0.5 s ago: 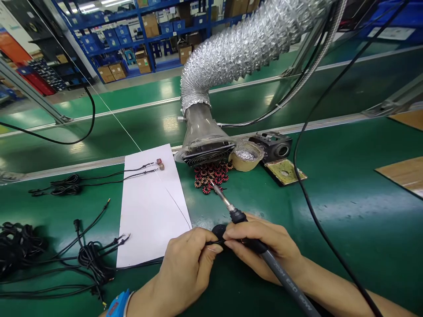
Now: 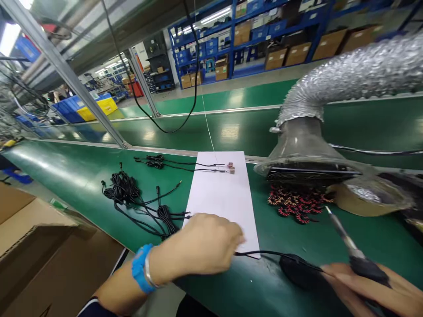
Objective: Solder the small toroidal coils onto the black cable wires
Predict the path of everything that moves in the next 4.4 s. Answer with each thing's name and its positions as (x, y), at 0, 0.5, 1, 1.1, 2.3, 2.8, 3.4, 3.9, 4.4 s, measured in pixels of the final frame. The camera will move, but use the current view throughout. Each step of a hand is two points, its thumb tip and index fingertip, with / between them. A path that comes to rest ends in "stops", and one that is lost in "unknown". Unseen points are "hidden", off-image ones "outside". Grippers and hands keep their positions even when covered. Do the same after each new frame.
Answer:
soldering iron: (295, 232) (252, 198) (228, 179) (227, 178) (396, 272) (414, 295) (349, 289) (371, 285) (373, 309)
bundled black cable: (166, 219) (152, 188) (154, 163) stops
small toroidal coil: hidden hidden hidden hidden hidden (293, 255) (300, 264) (313, 265) (314, 265)
thin solder wire: (212, 145) (173, 141) (168, 133) (170, 135) (240, 128) (255, 139) (252, 191) (258, 196) (253, 203)
left hand: (234, 239)/(237, 241) (144, 189)/(151, 182) (148, 166)/(151, 161) (149, 168)/(153, 163) (270, 199)/(266, 188) (286, 254)/(290, 247) (287, 263)/(300, 262) (295, 257)/(300, 259) (294, 268)/(284, 271)

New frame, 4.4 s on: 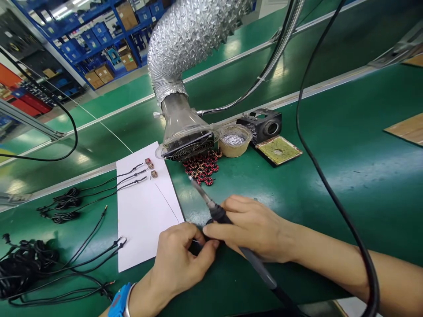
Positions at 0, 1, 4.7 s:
soldering iron: (241, 245) (243, 228) (239, 227)
small toroidal coil: (214, 230) (215, 228) (205, 244)
thin solder wire: (167, 202) (169, 200) (82, 153)
left hand: (208, 240)/(204, 248) (206, 238)/(210, 231) (92, 274)/(98, 275)
right hand: (223, 229)/(208, 231) (231, 224)/(213, 215) (212, 239)/(203, 218)

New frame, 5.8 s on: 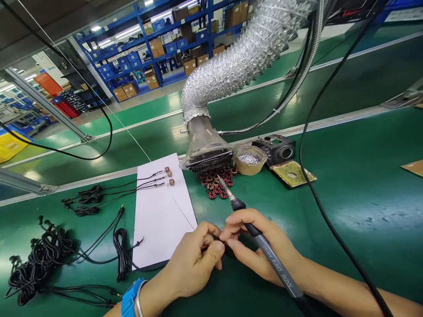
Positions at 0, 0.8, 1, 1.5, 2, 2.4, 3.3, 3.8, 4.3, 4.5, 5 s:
soldering iron: (261, 240) (253, 240) (255, 245) (257, 258) (258, 255) (255, 255) (255, 250) (252, 241) (254, 257) (256, 257) (255, 254)
left hand: (222, 242)/(224, 248) (217, 239)/(219, 251) (219, 240)/(220, 254) (216, 238)/(220, 257) (216, 242)/(221, 260) (217, 235)/(223, 243) (220, 241)/(217, 255) (218, 240)/(216, 253) (218, 235)/(216, 252) (218, 234)/(216, 250) (220, 242)/(217, 256)
right hand: (232, 241)/(228, 224) (225, 235)/(224, 222) (225, 238)/(226, 226) (228, 246)/(228, 244) (228, 248)/(231, 248) (227, 245)/(227, 245) (230, 245)/(225, 240) (228, 246)/(224, 231) (226, 247)/(224, 243) (228, 246)/(225, 244) (233, 245)/(227, 242)

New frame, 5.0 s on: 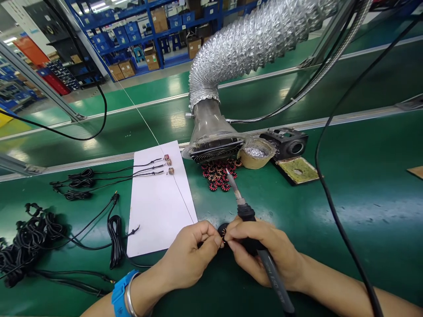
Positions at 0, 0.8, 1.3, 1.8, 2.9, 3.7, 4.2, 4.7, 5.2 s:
soldering iron: (262, 251) (248, 262) (257, 256) (302, 264) (251, 245) (250, 234) (314, 250) (313, 238) (312, 239)
bundled black cable: (116, 240) (114, 242) (115, 242) (118, 240) (123, 240) (123, 238) (124, 238) (127, 237) (127, 236)
thin solder wire: (184, 202) (184, 206) (170, 202) (172, 199) (171, 198) (173, 198) (177, 200) (177, 204) (178, 204)
left hand: (221, 235)/(217, 249) (223, 249)/(227, 259) (219, 240)/(218, 252) (213, 231)/(213, 240) (213, 228)/(213, 237) (214, 229)/(216, 239) (216, 230)/(217, 237) stops
right hand: (235, 239)/(232, 237) (226, 248)/(215, 250) (235, 241)/(225, 248) (257, 237)/(240, 226) (234, 232)/(220, 229) (232, 230)/(219, 220) (272, 236)/(258, 216) (281, 230)/(268, 225) (281, 231)/(267, 227)

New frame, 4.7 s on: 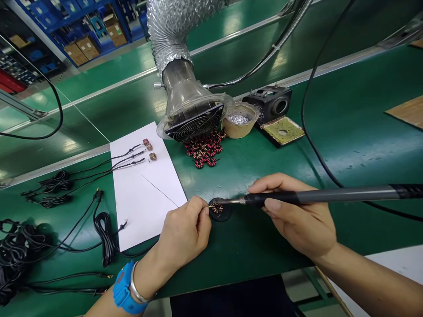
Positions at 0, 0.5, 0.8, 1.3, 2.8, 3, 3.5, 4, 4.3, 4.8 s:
soldering iron: (297, 198) (297, 199) (296, 203) (301, 236) (241, 226) (239, 229) (242, 225) (315, 243) (333, 243) (324, 237)
left hand: (204, 211)/(207, 215) (204, 212)/(207, 216) (204, 211)/(207, 214) (205, 210)/(208, 213) (210, 210)/(208, 223) (211, 210)/(207, 224) (211, 205)/(209, 220) (210, 212)/(210, 223) (209, 213)/(210, 226) (211, 212)/(211, 226)
right hand: (266, 197)/(253, 193) (265, 197)/(252, 196) (264, 202)/(253, 200) (266, 229)/(250, 218) (223, 208)/(207, 209) (220, 211)/(208, 215) (220, 211)/(207, 207) (267, 216)/(266, 193) (285, 235)/(267, 219) (282, 233)/(267, 225)

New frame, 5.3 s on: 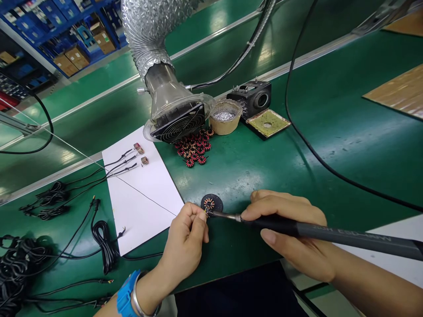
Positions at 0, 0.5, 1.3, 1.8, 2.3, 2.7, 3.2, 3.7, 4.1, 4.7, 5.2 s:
soldering iron: (297, 230) (305, 231) (262, 214) (238, 219) (236, 224) (240, 223) (282, 214) (302, 202) (300, 206) (299, 212) (307, 212)
thin solder wire: (154, 201) (155, 201) (151, 194) (154, 193) (153, 195) (154, 195) (152, 187) (154, 190) stops
left hand: (203, 210)/(205, 224) (204, 211)/(206, 223) (199, 202)/(202, 214) (204, 206)/(204, 225) (202, 204)/(203, 220) (205, 205)/(207, 223) (209, 198)/(206, 209) (208, 200)/(206, 210) stops
right hand: (263, 227)/(246, 224) (271, 230)/(251, 223) (224, 203)/(213, 200) (214, 209)/(203, 212) (217, 210)/(203, 212) (218, 210)/(205, 209) (244, 197)/(230, 187) (263, 198)/(254, 196) (261, 206)/(253, 201) (264, 208)/(251, 204) (267, 207)/(255, 202)

